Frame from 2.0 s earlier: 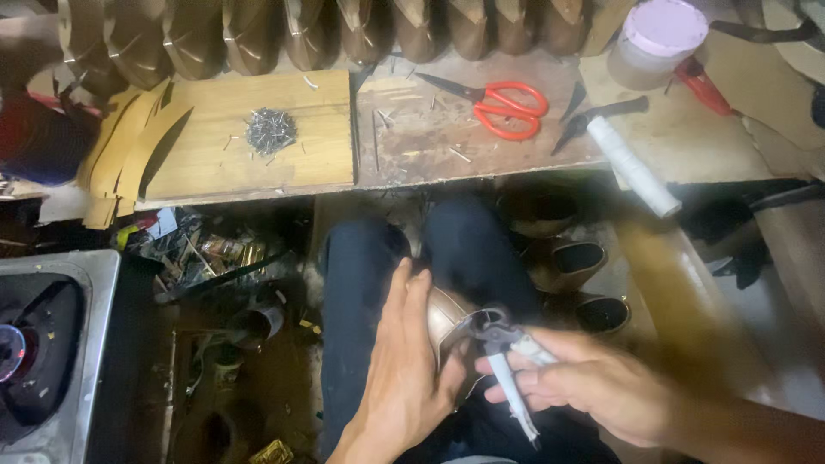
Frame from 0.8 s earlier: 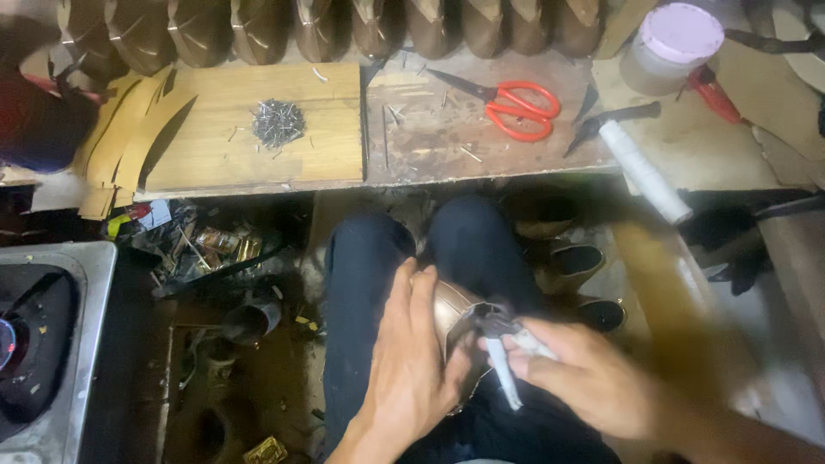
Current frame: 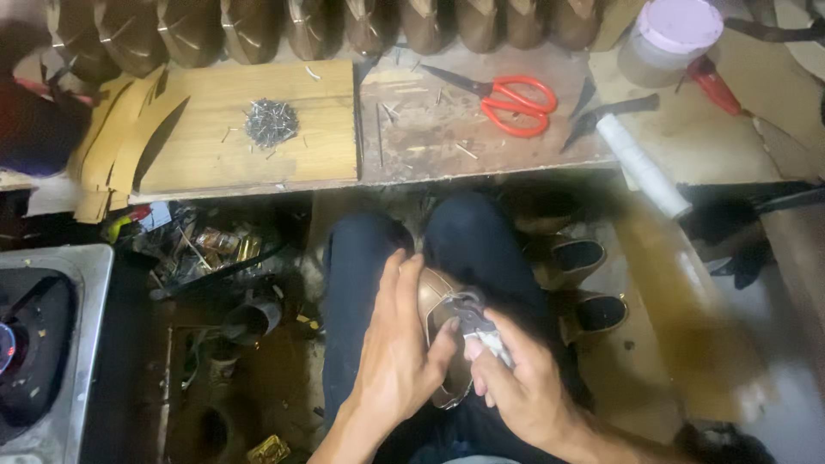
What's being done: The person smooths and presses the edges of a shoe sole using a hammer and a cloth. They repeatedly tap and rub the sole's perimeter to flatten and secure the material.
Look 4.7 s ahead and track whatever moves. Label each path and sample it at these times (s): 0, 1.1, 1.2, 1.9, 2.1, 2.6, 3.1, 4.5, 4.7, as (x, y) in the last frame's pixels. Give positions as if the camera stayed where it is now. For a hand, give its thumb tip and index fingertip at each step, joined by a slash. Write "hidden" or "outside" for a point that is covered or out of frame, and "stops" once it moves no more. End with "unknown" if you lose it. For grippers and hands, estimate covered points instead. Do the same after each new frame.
brown shoe on a wooden last: (450, 335) (454, 335) (458, 334) (460, 321) (436, 298) (417, 249) (416, 245) (421, 247) (422, 248)
metal pincers with white-wrapped handles: (480, 334) (487, 321) (490, 320) (526, 299) (537, 294) (517, 304) (454, 281) (465, 263) (523, 281)
left hand: (451, 326)/(411, 256) (453, 318)/(420, 249) (457, 317)/(419, 244) (440, 374)/(452, 322) (439, 359)/(415, 295) (393, 275)/(388, 231) (398, 270)/(408, 225) (409, 265)/(413, 212) (407, 270)/(415, 211)
right hand: (476, 351)/(470, 311) (483, 335)/(467, 302) (488, 335)/(471, 304) (526, 313)/(513, 314) (530, 304)/(515, 288) (502, 310)/(494, 309) (454, 296)/(449, 282) (460, 277)/(467, 274) (478, 279)/(477, 266)

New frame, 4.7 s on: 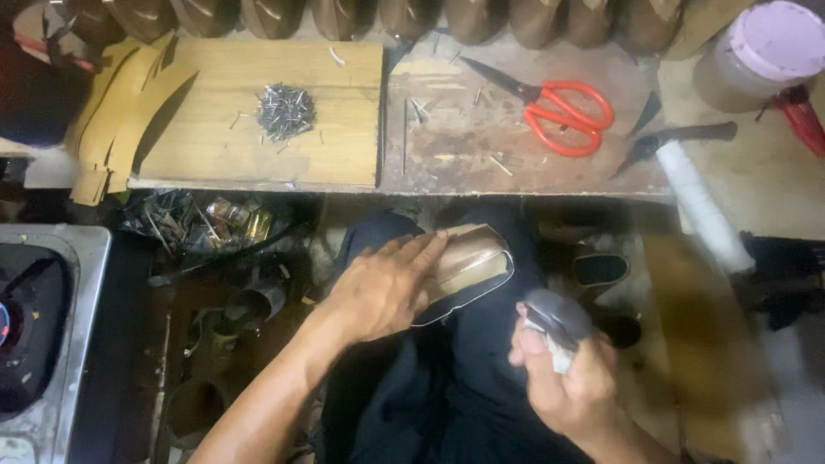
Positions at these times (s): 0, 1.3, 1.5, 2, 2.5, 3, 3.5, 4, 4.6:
brown shoe on a wooden last: (441, 273) (426, 266) (427, 270) (428, 265) (431, 263) (430, 259) (437, 265) stops
metal pincers with white-wrapped handles: (552, 335) (428, 341) (435, 343) (433, 327) (440, 319) (452, 320) (479, 326) (466, 303) (426, 328)
left hand: (421, 295)/(438, 231) (381, 324)/(380, 265) (375, 334)/(384, 273) (397, 320)/(396, 262) (407, 298)/(409, 261) (415, 287)/(403, 264) (405, 304)/(401, 276) (393, 320)/(407, 258) (380, 321)/(400, 247)
right hand: (500, 325)/(501, 308) (429, 353)/(412, 345) (438, 359)/(435, 343) (442, 346)/(444, 324) (449, 332)/(451, 323) (460, 337)/(460, 332) (460, 324)/(467, 311) (468, 317)/(479, 312) (422, 342)/(440, 339)

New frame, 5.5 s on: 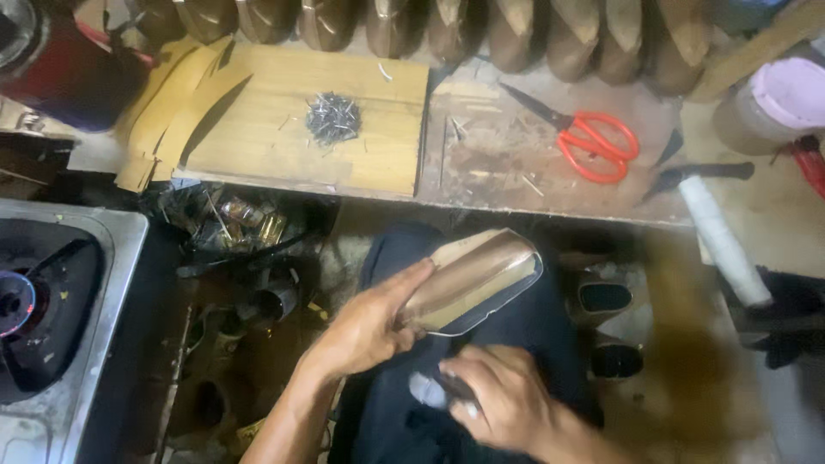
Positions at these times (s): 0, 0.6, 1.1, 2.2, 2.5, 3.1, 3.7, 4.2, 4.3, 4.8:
brown shoe on a wooden last: (463, 284) (464, 279) (464, 280) (466, 285) (462, 279) (509, 283) (459, 296) stops
metal pincers with white-wrapped handles: (451, 393) (463, 333) (463, 336) (492, 330) (516, 314) (580, 300) (503, 366) (477, 356) (476, 354) (469, 351)
left hand: (405, 337)/(428, 263) (423, 326)/(424, 263) (424, 326)/(419, 266) (435, 328)/(428, 264) (458, 307)/(460, 254) (518, 299)/(530, 229) (416, 355)/(427, 299) (428, 351)/(444, 299) (426, 353)/(443, 301) (439, 342)/(447, 289)
right hand: (446, 378)/(454, 361) (460, 338)/(480, 336) (461, 340)/(475, 335) (479, 323)/(491, 317) (495, 312)/(501, 296) (552, 293)/(550, 282) (500, 376)/(489, 355) (478, 373)/(476, 351) (484, 382)/(475, 342) (478, 374)/(481, 333)

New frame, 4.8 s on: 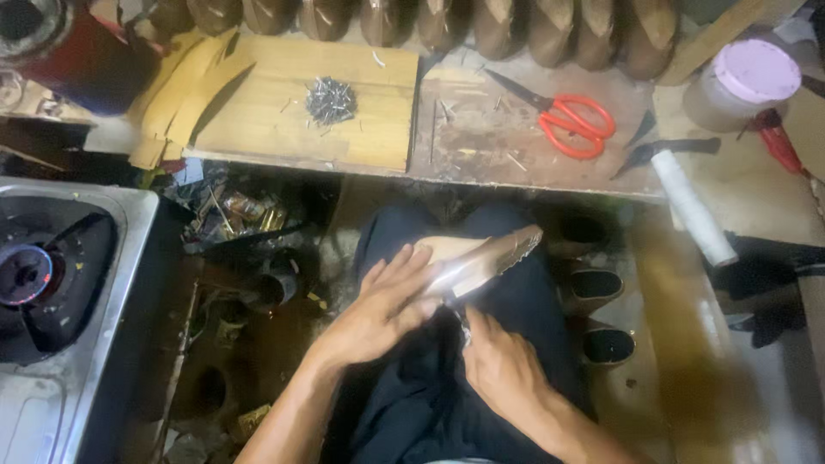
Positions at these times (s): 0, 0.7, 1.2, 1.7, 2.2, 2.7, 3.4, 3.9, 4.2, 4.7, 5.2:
metal pincers with white-wrapped handles: (462, 322) (506, 301) (500, 311) (514, 312) (544, 305) (506, 279) (500, 267) (459, 348) (443, 317) (504, 328) (476, 296)
left hand: (431, 309)/(439, 259) (437, 300)/(450, 255) (460, 284)/(456, 236) (473, 266)/(464, 229) (467, 273)/(467, 223) (466, 270)/(470, 221) (398, 296)/(396, 255) (411, 324)/(428, 282) (408, 298)/(415, 276) (402, 291)/(412, 283) (394, 289)/(408, 277)
right hand: (470, 343)/(472, 306) (515, 321)/(505, 280) (497, 320)/(489, 314) (521, 326)/(519, 313) (528, 295)/(523, 280) (506, 290)/(508, 288) (496, 279)/(503, 286) (465, 362)/(455, 344) (444, 329)/(443, 311) (463, 317)/(469, 308) (469, 306)/(478, 304)

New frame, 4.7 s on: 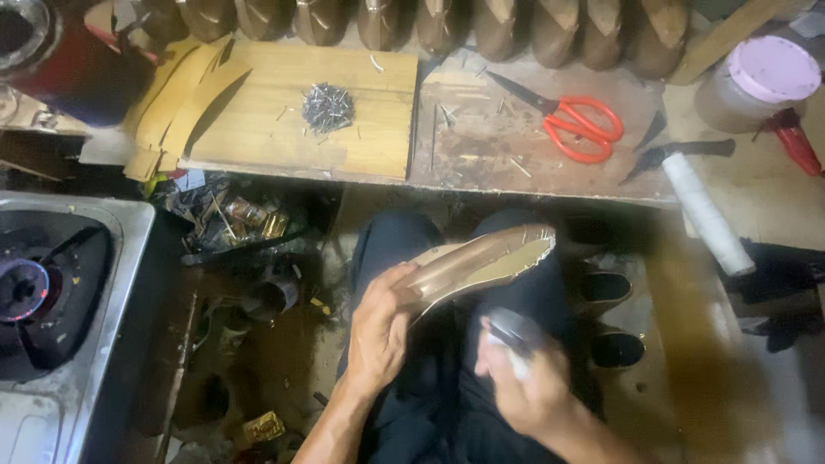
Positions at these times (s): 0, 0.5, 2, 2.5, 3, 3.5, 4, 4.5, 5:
brown shoe on a wooden last: (468, 267) (464, 264) (454, 266) (454, 266) (454, 266) (450, 267) (431, 371) (490, 367) (361, 307)
metal pincers with white-wrapped handles: (511, 345) (481, 308) (503, 279) (502, 280) (501, 280) (498, 278) (585, 276) (558, 269) (558, 265)
right hand: (467, 333)/(474, 324) (473, 318)/(483, 316) (496, 287)/(506, 295) (493, 287)/(504, 293) (490, 291)/(502, 294) (486, 285)/(499, 292) (563, 270)/(553, 268) (535, 270)/(536, 266) (537, 265)/(537, 263)

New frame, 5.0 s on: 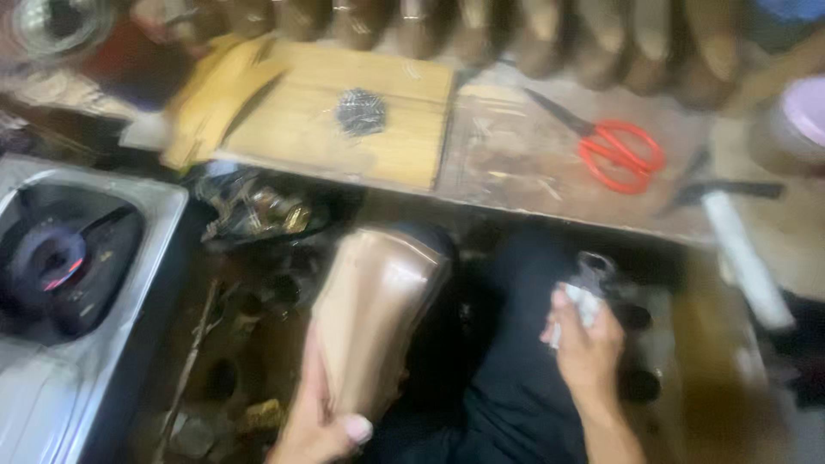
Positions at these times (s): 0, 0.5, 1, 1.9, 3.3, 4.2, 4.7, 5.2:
brown shoe on a wooden last: (374, 322) (2, 307) outside (483, 398) (509, 413) (505, 413) (512, 422) (514, 432)
metal pincers with white-wrapped handles: (581, 300) (572, 282) (565, 282) (563, 376) (570, 378) (548, 380) (559, 385) (574, 410)
left hand: (364, 422)/(327, 304) (71, 365)/outside (50, 333)/outside (497, 379)/(458, 283) (536, 361)/(530, 306) (521, 364)/(526, 310) (532, 351)/(528, 316) (541, 368)/(538, 337)
right hand: (559, 298)/(559, 294) (548, 282)/(551, 278) (539, 285)/(551, 278) (555, 387)/(545, 367) (598, 418)/(571, 348) (558, 412)/(556, 339) (572, 419)/(554, 346) (566, 428)/(554, 382)

